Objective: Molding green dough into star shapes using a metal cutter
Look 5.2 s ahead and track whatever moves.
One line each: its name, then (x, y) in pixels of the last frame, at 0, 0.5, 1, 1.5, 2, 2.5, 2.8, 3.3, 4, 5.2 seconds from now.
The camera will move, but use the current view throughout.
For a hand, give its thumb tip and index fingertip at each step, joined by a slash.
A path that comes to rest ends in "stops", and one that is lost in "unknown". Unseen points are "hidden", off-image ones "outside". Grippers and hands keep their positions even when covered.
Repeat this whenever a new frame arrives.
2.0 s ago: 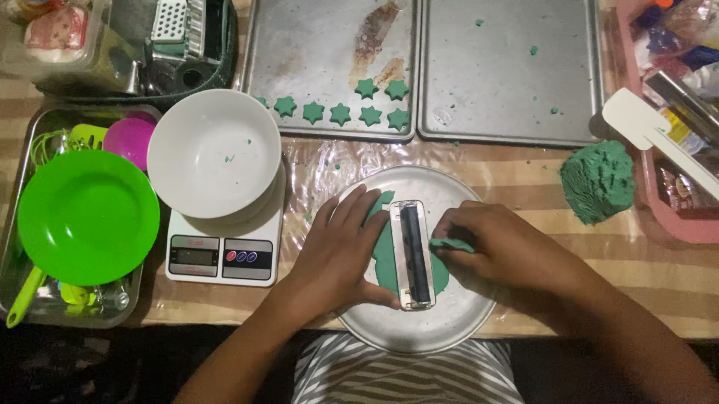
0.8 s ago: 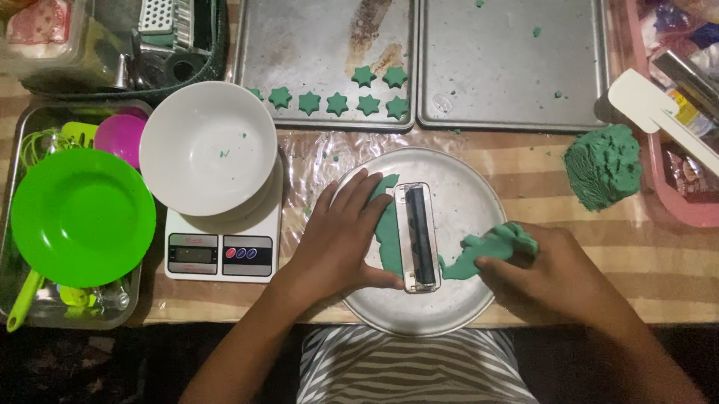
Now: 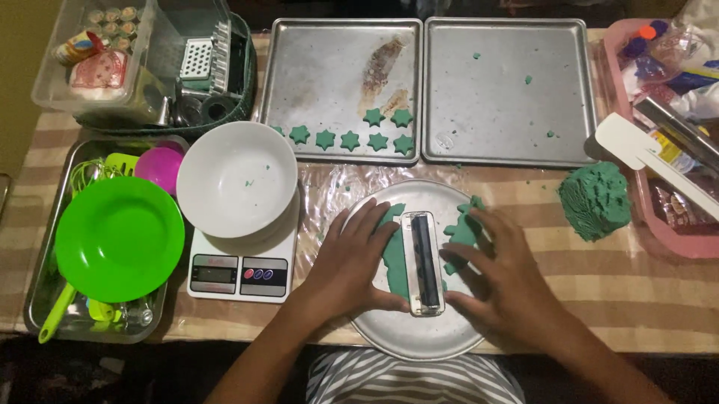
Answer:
metal cutter with black handle: (422, 263) (422, 263) (422, 263) (422, 263) (422, 263) (422, 263) (422, 263) (422, 263) (422, 263) (440, 259)
jagged green dough scrap: (462, 232) (459, 236) (459, 227) (477, 208) stops
long green dough scrap: (394, 256) (394, 256) (394, 256) (394, 256) (394, 256) (394, 256) (390, 259) (393, 268) (391, 275) (413, 267)
left hand: (406, 313)/(397, 224) (404, 310)/(395, 224) (403, 305)/(394, 221) (403, 306)/(393, 221) (402, 304)/(396, 223) (401, 302)/(387, 232) (395, 281)/(388, 236) (387, 245)/(382, 236) (380, 247)/(380, 241) (411, 239)/(404, 229)
right hand: (448, 305)/(444, 249) (442, 292)/(438, 276) (440, 285)/(441, 269) (474, 237)/(471, 245) (486, 207)/(485, 199) (488, 203)/(486, 195) (487, 202)/(486, 194) (488, 203)/(486, 193) (486, 205)/(485, 196) (443, 301)/(426, 268)

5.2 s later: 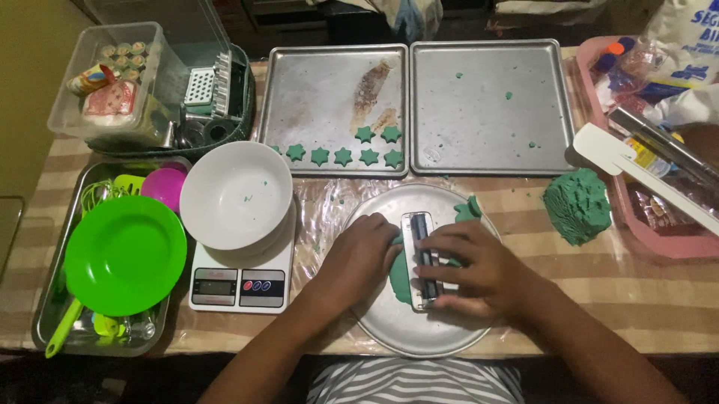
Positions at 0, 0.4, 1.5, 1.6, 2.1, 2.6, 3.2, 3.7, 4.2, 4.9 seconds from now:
left hand: (403, 247)/(396, 238) (387, 253)/(386, 246) (378, 270)/(382, 250) (381, 272)/(388, 244) (388, 289)/(391, 250) (387, 275)/(382, 248) (397, 281)/(393, 247) (402, 284)/(399, 235) (402, 277)/(396, 239) (402, 280)/(397, 226)

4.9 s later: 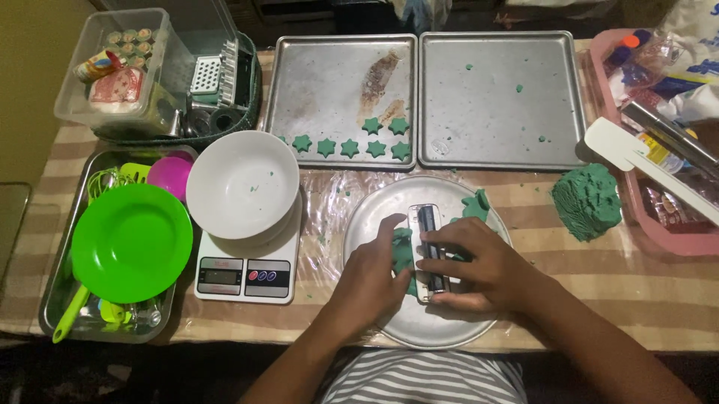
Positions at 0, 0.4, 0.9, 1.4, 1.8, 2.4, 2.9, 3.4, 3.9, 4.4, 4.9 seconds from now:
jagged green dough scrap: (474, 208) (474, 208) (474, 208) (474, 208) (474, 208) (474, 208) (474, 208) (467, 240) (476, 234) (546, 217) (549, 217)
long green dough scrap: (402, 252) (402, 250) (396, 265) (395, 269) (386, 244) (492, 206) (492, 206) (481, 220) hidden hidden hidden
left hand: (408, 272)/(405, 219) (411, 272)/(403, 230) (411, 285)/(394, 229) (406, 281)/(395, 244) (405, 262)/(384, 213) (413, 214)/(429, 189) (356, 295)/(365, 260) (350, 306)/(349, 290) (347, 306)/(344, 295) stops
right hand: (431, 298)/(417, 267) (430, 298)/(420, 266) (432, 300)/(422, 266) (431, 301)/(424, 265) (456, 278)/(448, 227) (479, 220)/(476, 192) (474, 227)/(495, 215) (454, 270)/(451, 223) (453, 231)/(463, 230) (514, 196)/(520, 215) (526, 210)/(531, 211)

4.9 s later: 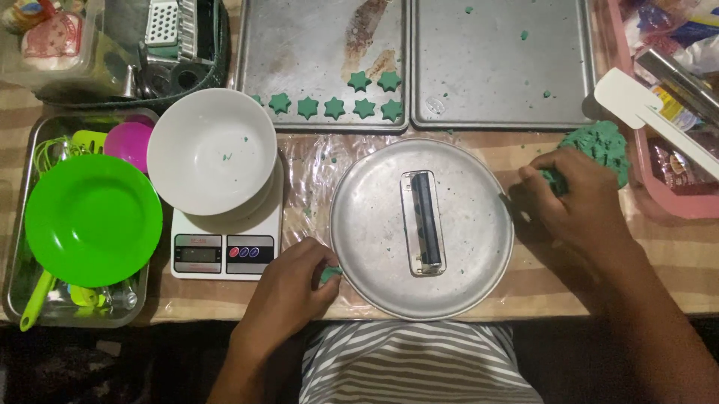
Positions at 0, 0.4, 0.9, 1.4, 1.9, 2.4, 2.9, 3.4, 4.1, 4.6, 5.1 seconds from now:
jagged green dough scrap: (552, 180) hidden hidden hidden (539, 199) stops
small green dough piece: (329, 274) (328, 274) (327, 274) (326, 272) (380, 263) (444, 251) (523, 238) stops
left hand: (334, 282)/(332, 271) (333, 279)/(330, 272) (333, 280)/(329, 271) (333, 278)/(330, 272) (449, 319)/(436, 295) (392, 241)/(376, 222) (415, 283)/(391, 245) (417, 276)/(391, 220) (416, 274)/(392, 221) (418, 280)/(393, 222) (418, 282)/(392, 222)
right hand: (527, 172)/(532, 173) (516, 181)/(530, 197) (506, 183)/(515, 200) (495, 233)/(496, 194) (442, 326)/(425, 304) (525, 207)/(538, 191) (432, 268)/(434, 230) (420, 233)/(411, 237) (428, 224)/(425, 237) stops

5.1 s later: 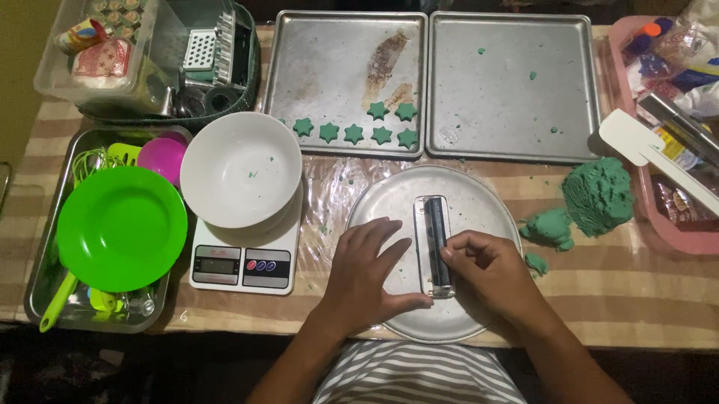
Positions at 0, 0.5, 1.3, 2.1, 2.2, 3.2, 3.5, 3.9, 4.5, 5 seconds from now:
metal cutter with black handle: (435, 247) (434, 246) (448, 239) (510, 238) (507, 233) (504, 194) (497, 179) (487, 173) (478, 165) (471, 199)
green dough star: hidden hidden hidden (495, 277) (492, 275) (458, 221) (452, 209) (440, 198) (433, 189) hidden
green dough star: hidden hidden hidden (472, 193) (471, 187) (498, 161) (486, 140) (465, 180) (431, 241) (431, 241)
left hand: (432, 304)/(409, 244) (431, 303)/(409, 243) (430, 301)/(409, 243) (434, 302)/(412, 243) (439, 293)/(422, 241) (466, 236)/(459, 203) (458, 227)/(455, 199) (440, 211)/(440, 191) (432, 201)/(419, 180) (424, 261)/(431, 230)
right hand: (443, 251)/(441, 260) (441, 259)/(433, 257) (461, 251)/(455, 252) (545, 227)/(518, 222) (531, 205)/(517, 238) (512, 188)/(493, 185) (502, 193)/(485, 185) (510, 216)/(488, 193) (482, 194)/(471, 162) (482, 208)/(473, 183)

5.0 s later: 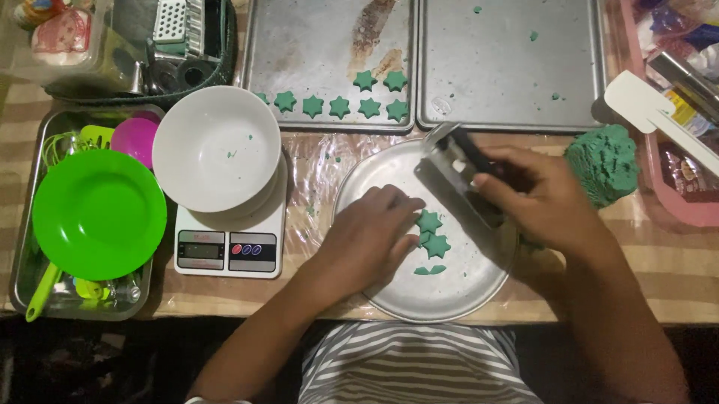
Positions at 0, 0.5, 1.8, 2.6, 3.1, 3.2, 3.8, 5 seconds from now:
metal cutter with black handle: (463, 174) (452, 187) stops
green dough star: hidden hidden (414, 227) (405, 229) (406, 232) (405, 233) (405, 242) (404, 242)
left hand: (415, 241)/(422, 209) (421, 237)/(423, 232) (411, 237)/(403, 202) (403, 232)/(393, 200) (402, 234)/(394, 202) (405, 235)/(396, 201) (408, 237)/(408, 206) (408, 242)/(413, 232)
right hand: (476, 183)/(467, 156) (478, 175)/(473, 153) (425, 244)/(427, 225) (418, 237)/(414, 233) (419, 238)/(414, 236) (419, 237)/(414, 237) (419, 250)/(407, 249) (420, 243)/(416, 241)

